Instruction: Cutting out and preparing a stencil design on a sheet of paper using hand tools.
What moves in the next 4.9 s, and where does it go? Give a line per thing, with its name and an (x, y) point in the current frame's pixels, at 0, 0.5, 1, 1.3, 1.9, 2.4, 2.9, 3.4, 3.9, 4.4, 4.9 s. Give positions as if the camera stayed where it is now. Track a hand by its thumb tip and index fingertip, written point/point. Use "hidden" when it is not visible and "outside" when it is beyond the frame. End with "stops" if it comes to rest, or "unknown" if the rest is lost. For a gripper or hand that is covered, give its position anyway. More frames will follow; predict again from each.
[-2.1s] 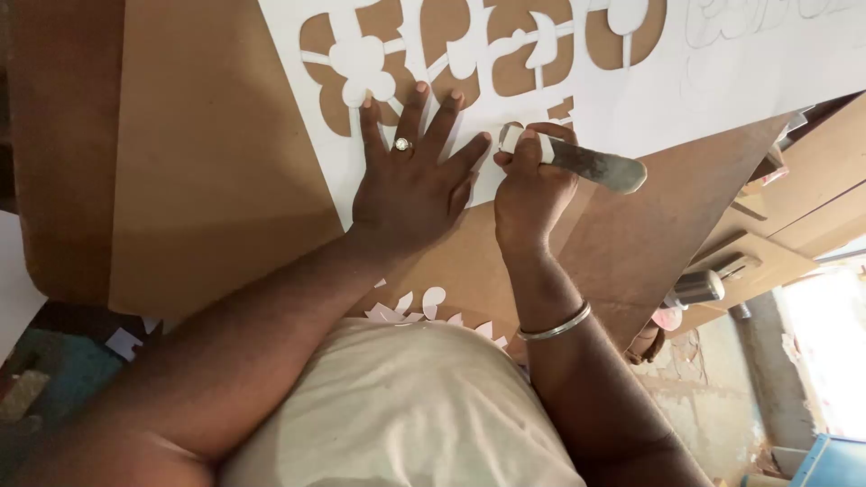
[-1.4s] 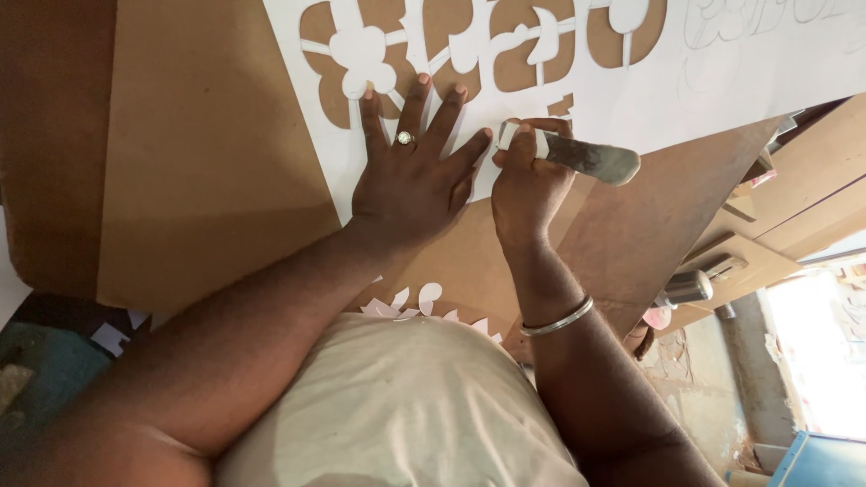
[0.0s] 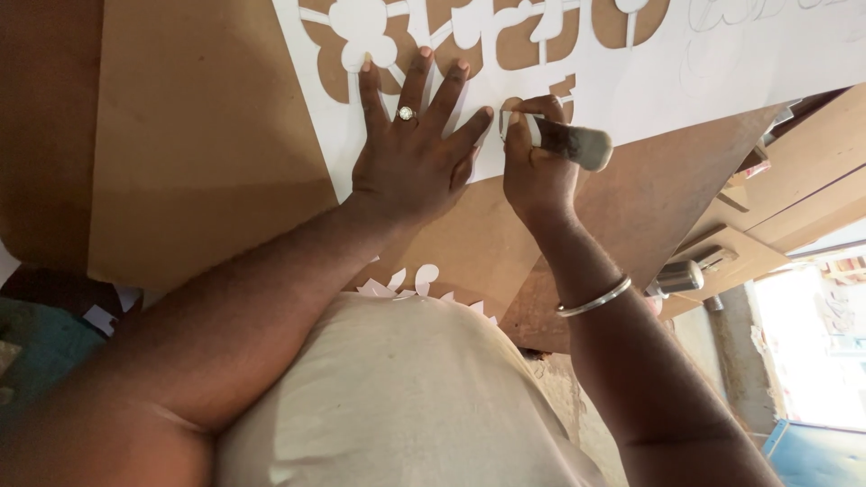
white paper stencil sheet: (585, 34) (585, 34) (585, 34) (585, 34) (585, 34) (585, 34) outside (480, 12) (481, 26) (469, 51) (469, 51)
metal cutting blade with taped grip: (558, 137) (558, 140) (557, 148) (572, 143) (582, 164) (584, 162) (592, 157) (632, 44) (599, 150) (600, 145) (590, 148)
left hand: (472, 152)/(485, 111) (472, 153)/(485, 110) (475, 151)/(485, 110) (476, 155)/(485, 111) (492, 185)/(501, 130) (485, 205)/(509, 162) (486, 172)/(487, 107) (477, 197)/(489, 157) (493, 189)/(509, 120) stops
right hand: (514, 116)/(515, 116) (515, 124)/(516, 120) (512, 130)/(513, 126) (523, 122)/(523, 119) (545, 130)/(548, 122) (547, 128)/(548, 121) (561, 117)/(563, 110) outside (558, 120)/(551, 120) (558, 116)/(548, 118) (548, 118)/(541, 121)

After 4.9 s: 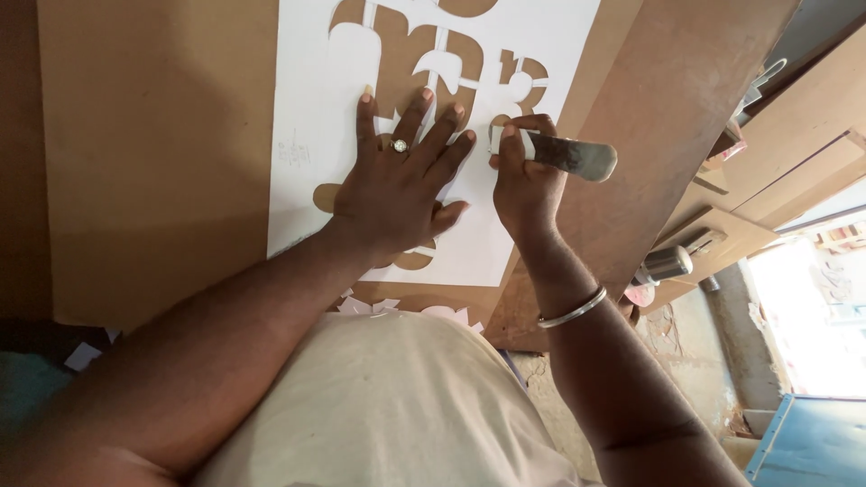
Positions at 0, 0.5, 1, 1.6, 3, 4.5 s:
white paper stencil sheet: (422, 74) (422, 74) (422, 74) (442, 66) (515, 37) (511, 36)
metal cutting blade with taped grip: (553, 152) (550, 155) (550, 157) (585, 158) (523, 220) (563, 179)
left hand: (463, 206)/(468, 132) (464, 205)/(467, 133) (463, 204)/(467, 134) (457, 212)/(471, 139) (443, 186)/(441, 143) (447, 194)/(440, 126)
right hand: (509, 127)/(504, 130) (504, 135)/(503, 135) (506, 140)/(504, 134) (527, 142)/(530, 131) (490, 188)/(494, 161) (532, 154)/(520, 147)

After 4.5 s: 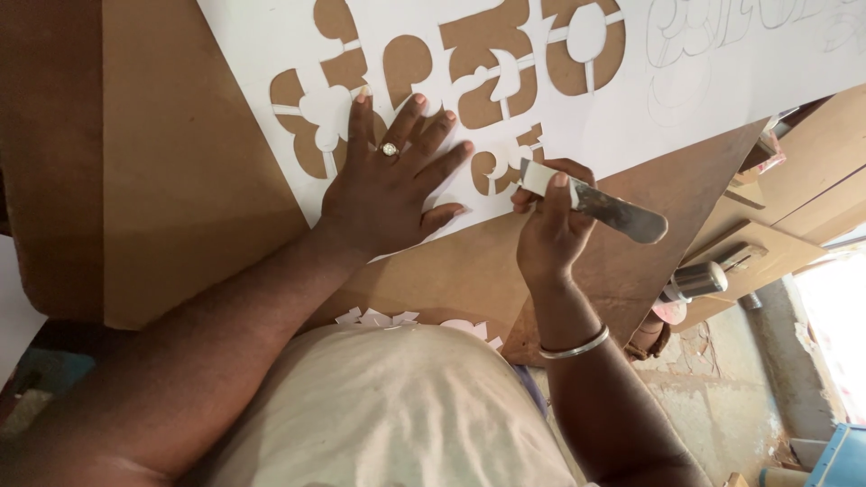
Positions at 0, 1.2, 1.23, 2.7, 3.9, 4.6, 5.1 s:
white paper stencil sheet: (539, 57) (571, 171) (569, 177) (520, 242) stops
metal cutting blade with taped grip: (593, 202) (552, 257) (551, 238) (518, 126) (532, 120) (541, 123) (546, 129)
left hand: (467, 214)/(463, 144) (460, 151)/(477, 46) (462, 153)/(477, 45) (467, 152)/(469, 45) stops
right hand: (559, 174)/(547, 166) (520, 227)/(516, 204) (522, 216)/(517, 195) (481, 142)/(480, 142) (487, 140)/(496, 139) (499, 145)/(507, 142) (500, 148)/(506, 141)

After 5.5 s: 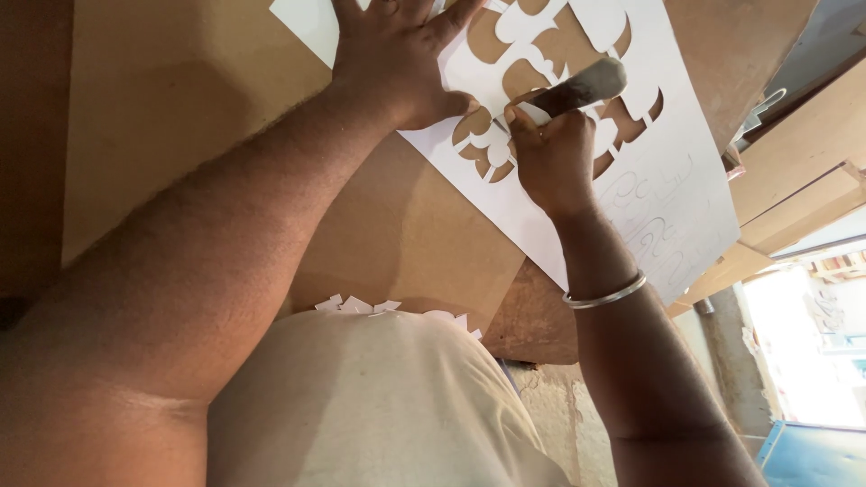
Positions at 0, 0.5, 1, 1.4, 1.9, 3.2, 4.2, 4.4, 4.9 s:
white paper stencil sheet: (601, 129) (601, 129) (601, 129) (601, 129) (601, 129) outside (567, 25) stops
metal cutting blade with taped grip: (563, 96) (566, 108) (566, 124) (563, 134) (555, 149) (619, 98) (590, 99) (584, 91) (579, 97)
left hand: (472, 112)/outside (472, 112)/outside (470, 115)/outside (472, 114)/outside (468, 117)/outside (482, 165)/(511, 95) stops
right hand: (509, 111)/(514, 117) (510, 115)/(516, 130) (513, 122)/(520, 123) (510, 127)/(505, 143) (506, 136)/(506, 140) (574, 66)/(570, 63) (539, 91)/(538, 98) (534, 88)/(537, 94) (527, 97)/(531, 102)

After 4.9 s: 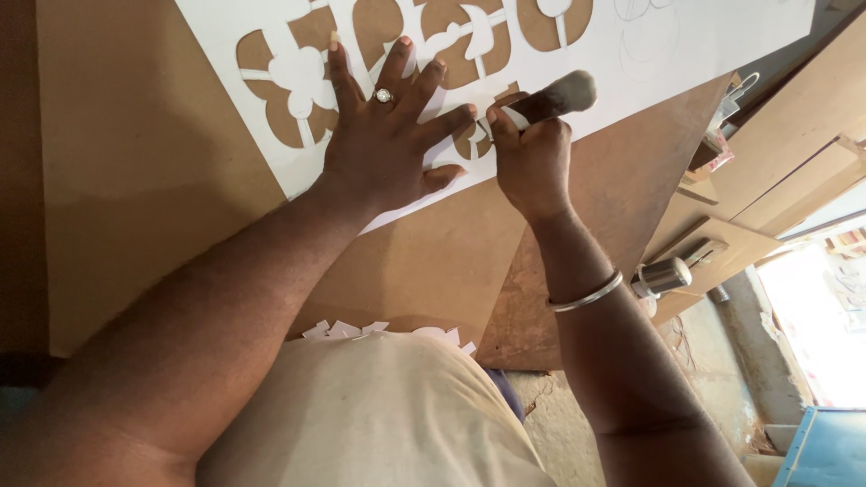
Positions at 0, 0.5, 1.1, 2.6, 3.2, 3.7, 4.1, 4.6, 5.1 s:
white paper stencil sheet: (514, 41) (514, 41) (514, 41) (514, 41) (514, 41) (501, 30) (509, 36) (515, 104) (496, 128)
metal cutting blade with taped grip: (540, 106) (539, 114) (540, 128) (531, 152) (554, 186) (582, 148) (648, 162) (672, 193) (588, 225)
left hand: (457, 175)/(469, 109) (456, 178)/(465, 110) (456, 173)/(463, 110) (453, 174)/(459, 109) (460, 181)/(467, 120) (476, 225)/(485, 156) (450, 202)/(442, 129) (460, 269)/(482, 219) (487, 247)/(512, 190)
right hand: (490, 111)/(495, 114) (490, 117)/(493, 124) (492, 123)/(494, 123) (487, 132)/(482, 142) (533, 150)/(532, 138) (562, 109)/(563, 83) (653, 144)/(629, 118) (660, 168)/(637, 154) (542, 204)/(540, 198)

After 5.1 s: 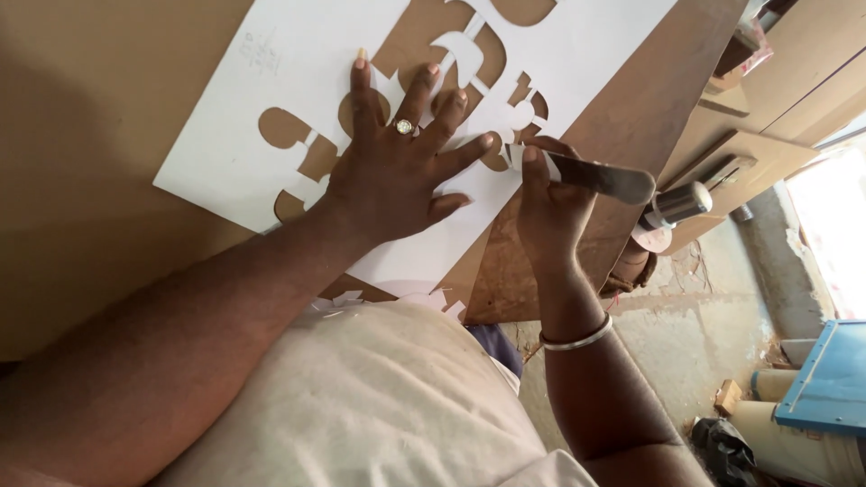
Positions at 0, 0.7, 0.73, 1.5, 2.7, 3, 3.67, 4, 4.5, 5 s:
white paper stencil sheet: (467, 61) (459, 68) (459, 68) (459, 68) (469, 47) (464, 44) (429, 27) outside (308, 54) (310, 64)
metal cutting blade with taped grip: (585, 173) (570, 159) (573, 157) (565, 173) (598, 221) (605, 200) (695, 63) outside outside (579, 86)
left hand: (468, 205)/(492, 138) (474, 199)/(485, 136) (474, 198)/(485, 136) (468, 196)/(482, 134) (452, 207)/(440, 181) (449, 201)/(449, 172) (462, 182)/(478, 128) (461, 132)/(478, 69) (453, 149)/(465, 85) (460, 139)/(465, 86)
right hand: (531, 151)/(529, 143) (518, 142)/(519, 141) (518, 141)/(519, 141) (513, 148)/(510, 155) (575, 188)/(555, 178) (582, 175)/(559, 170) (631, 60)/(621, 65) outside outside (532, 61)/(519, 70)

